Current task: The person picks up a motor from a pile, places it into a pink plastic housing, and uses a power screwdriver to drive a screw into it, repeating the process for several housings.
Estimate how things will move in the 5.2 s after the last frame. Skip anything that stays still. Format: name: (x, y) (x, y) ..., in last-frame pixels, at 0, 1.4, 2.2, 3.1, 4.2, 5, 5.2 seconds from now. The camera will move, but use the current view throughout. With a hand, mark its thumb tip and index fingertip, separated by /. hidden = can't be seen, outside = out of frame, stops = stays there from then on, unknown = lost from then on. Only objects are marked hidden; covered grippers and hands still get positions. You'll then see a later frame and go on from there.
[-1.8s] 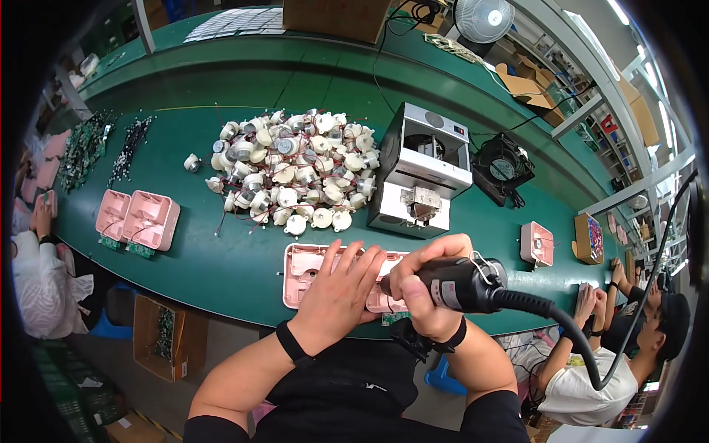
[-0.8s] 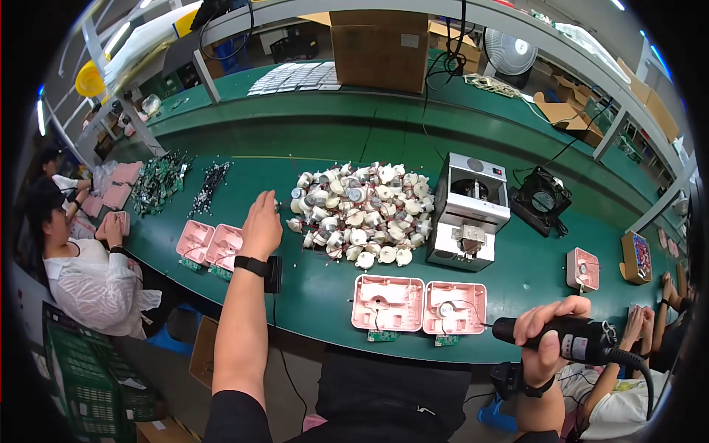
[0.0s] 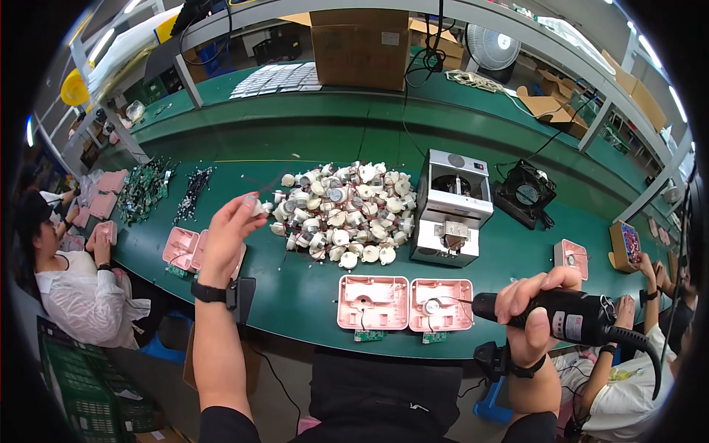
black power screwdriver: (545, 313) (532, 288) (433, 282) (458, 272) (447, 284) (427, 285) (460, 267)
small white and silver motor: (260, 208) (360, 306) (362, 304) (362, 304) hidden hidden (397, 304)
left hand: (249, 205)/(256, 198) (363, 316)/(361, 299) (363, 314)/(364, 288) (363, 315)/(362, 284) (404, 311)/(392, 266) (403, 310)/(391, 264) (398, 316)/(386, 265)
right hand: (535, 313)/(548, 277) (526, 287)/(531, 258) (391, 288)/(414, 260) (423, 270)/(444, 245) (405, 290)/(427, 257) (385, 290)/(404, 266) (419, 271)/(438, 245)

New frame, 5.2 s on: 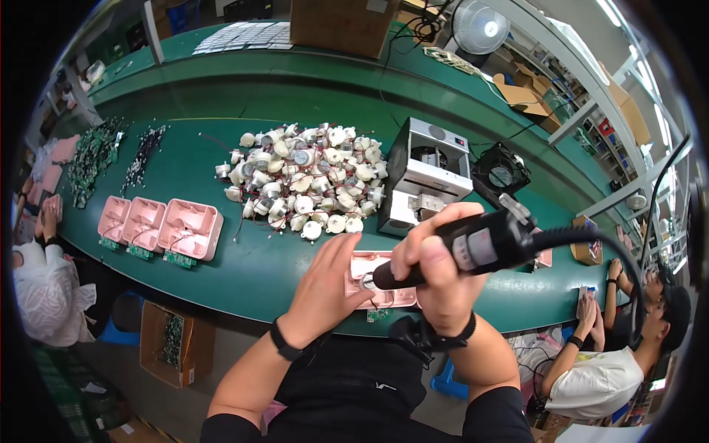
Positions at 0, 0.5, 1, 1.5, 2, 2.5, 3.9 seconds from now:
black power screwdriver: (460, 248) (287, 268) (281, 254) (296, 263) (341, 267) (452, 313) (429, 318)
pink plastic housing: (455, 278) (455, 278) (468, 280) (549, 256) (565, 252) stops
pink plastic housing: (380, 279) (380, 279) (402, 282) (517, 242) (539, 242) stops
pink plastic housing: (191, 229) (191, 229) (191, 229) (191, 229) (191, 229) (191, 229) (368, 291)
pink plastic housing: (144, 223) (144, 223) (144, 223) (144, 223) (144, 223) (144, 223) (292, 284)
pink plastic housing: (114, 218) (114, 218) (114, 218) (114, 218) (114, 218) (114, 218) (224, 272)
small white and silver motor: (369, 281) (369, 281) (392, 286) (516, 243) (539, 243) stops
left hand: (373, 294)/(363, 238) (316, 324)/(308, 307) (300, 296)/(293, 289) (319, 301)/(312, 296) (352, 312)/(340, 301) (291, 297)/(285, 275) (255, 288)/(250, 277)
right hand: (415, 249)/(437, 222) (401, 296)/(425, 284) (428, 289)/(434, 297) (534, 254)/(535, 259) (526, 258)/(526, 258) (451, 312)/(439, 295) (409, 316)/(414, 292)

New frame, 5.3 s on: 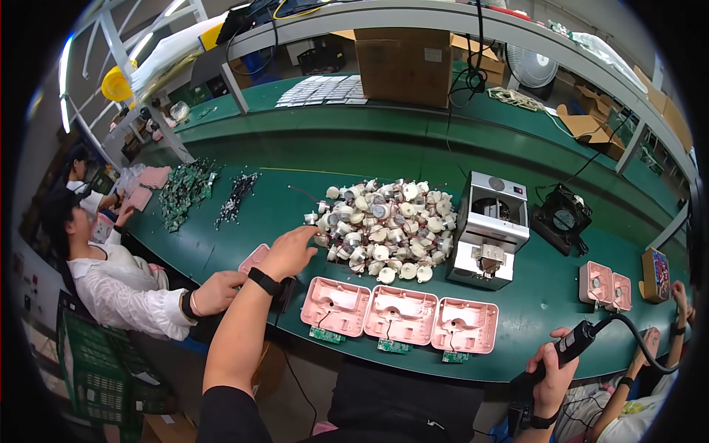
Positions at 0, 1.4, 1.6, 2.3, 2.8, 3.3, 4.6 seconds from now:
black power screwdriver: (557, 354) (546, 349) (547, 351) (566, 357) (461, 368) (512, 360) (508, 377)
small white and silver motor: (320, 239) (320, 239) (318, 240) (306, 235) (387, 325) (449, 388) (454, 384)
left hand: (311, 251)/(313, 234) (307, 251)/(312, 234) (313, 252)/(319, 232) (305, 237)/(319, 223) (447, 397)/(462, 376) (450, 395)/(462, 385) (451, 397)/(461, 377)
right hand: (549, 345)/(557, 332) (535, 340)/(542, 329) (537, 342)/(544, 331) (552, 352)/(561, 336) (451, 374)/(459, 343) (480, 373)/(490, 347) (464, 408)/(476, 375)

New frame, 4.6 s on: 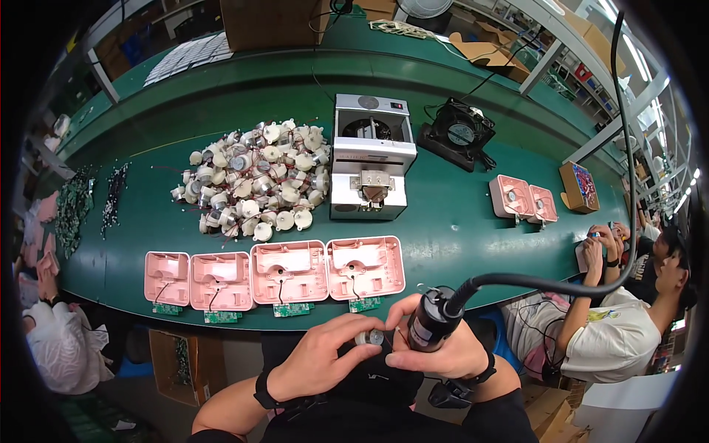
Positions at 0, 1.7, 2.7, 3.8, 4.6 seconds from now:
black power screwdriver: (432, 319) (475, 142) (426, 240) (409, 225) (448, 219)
small white and silver motor: (370, 339) (355, 270) stops
left hand: (374, 352)/(378, 327) (350, 279)/(353, 259) stops
right hand: (391, 365)/(391, 324) (455, 114)/(453, 111) (395, 239)/(412, 211) (363, 235)/(376, 209) (392, 217)/(405, 190)

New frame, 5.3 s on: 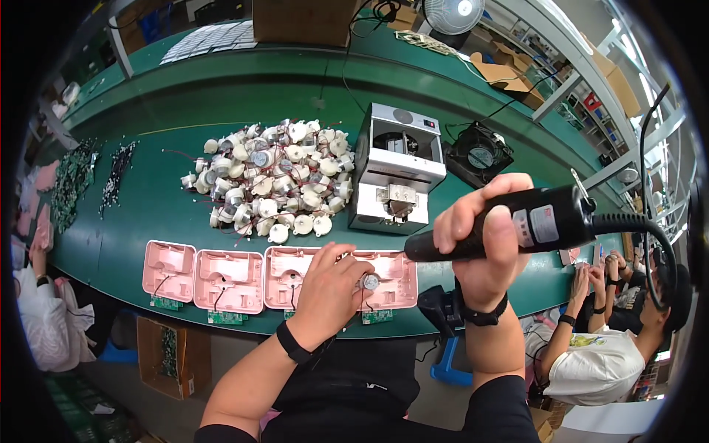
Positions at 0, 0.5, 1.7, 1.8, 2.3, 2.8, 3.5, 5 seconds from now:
black power screwdriver: (501, 227) (479, 188) (411, 266) (421, 260) (466, 287) (438, 283) (545, 231) (509, 274)
pink plastic housing: (380, 279) (380, 279) (380, 279) (380, 279) (380, 279) (392, 279) (423, 276) (423, 276)
pink plastic housing: (298, 277) (298, 277) (298, 277) (298, 277) (298, 277) (315, 275) (351, 275) (351, 275)
pink plastic housing: (229, 281) (229, 281) (229, 281) (229, 281) (229, 281) (240, 279) (273, 280) (273, 280)
pink plastic housing: (170, 270) (170, 270) (170, 270) (170, 270) (170, 270) (170, 270) (175, 270) (205, 273)
pink plastic housing: hidden (130, 256) (130, 256) (130, 256) (130, 256) (130, 256) (129, 256) (150, 263)
small white and silver motor: (370, 281) (369, 283) hidden hidden (375, 283) (381, 280) (414, 279) (414, 279)
left hand: (365, 292)/(369, 271) (366, 291)/(368, 265) (368, 282)/(369, 249) (365, 282)/(368, 249) (285, 311)/(273, 282) (283, 309)/(279, 294) (171, 279)/(155, 267) (206, 270)/(197, 254)
right hand: (492, 194)/(488, 177) (466, 157)/(466, 150) (359, 272)/(384, 242) (372, 271)/(399, 238) (442, 277)/(455, 269) (426, 288)/(436, 265) (561, 213)/(554, 195) (518, 280)/(503, 236)

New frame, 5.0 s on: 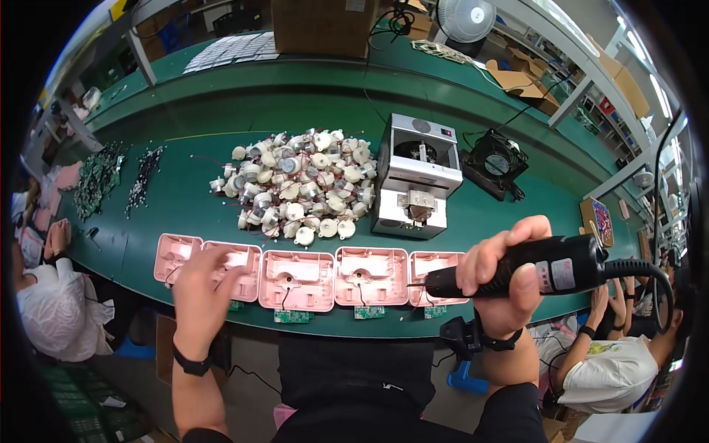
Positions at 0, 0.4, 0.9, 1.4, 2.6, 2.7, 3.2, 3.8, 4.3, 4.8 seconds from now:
black power screwdriver: (518, 269) (539, 306) (546, 311) (543, 316) (494, 309) (486, 316) (511, 320) (515, 322) (528, 318) (436, 256)
small white and silver motor: hidden hidden (300, 235) (306, 230) (327, 276) (342, 291) (333, 284) (355, 283) (357, 277) (362, 278)
left hand: (233, 267)/(224, 252) (287, 222)/(296, 208) (289, 220)/(297, 205) (308, 226)/(315, 210) (330, 292)/(331, 261) (344, 299)/(346, 269) (344, 296)/(353, 268) (362, 296)/(366, 272) (356, 288)/(362, 264) (357, 291)/(363, 268)
right hand: (525, 273)/(513, 235) (545, 316)/(536, 272) (537, 323)/(532, 280) (525, 329)/(526, 284) (452, 340)/(466, 295) (439, 345)/(454, 301) (476, 344)/(481, 297) (475, 344)/(489, 299) (506, 339)/(501, 285) (390, 262)/(413, 232)

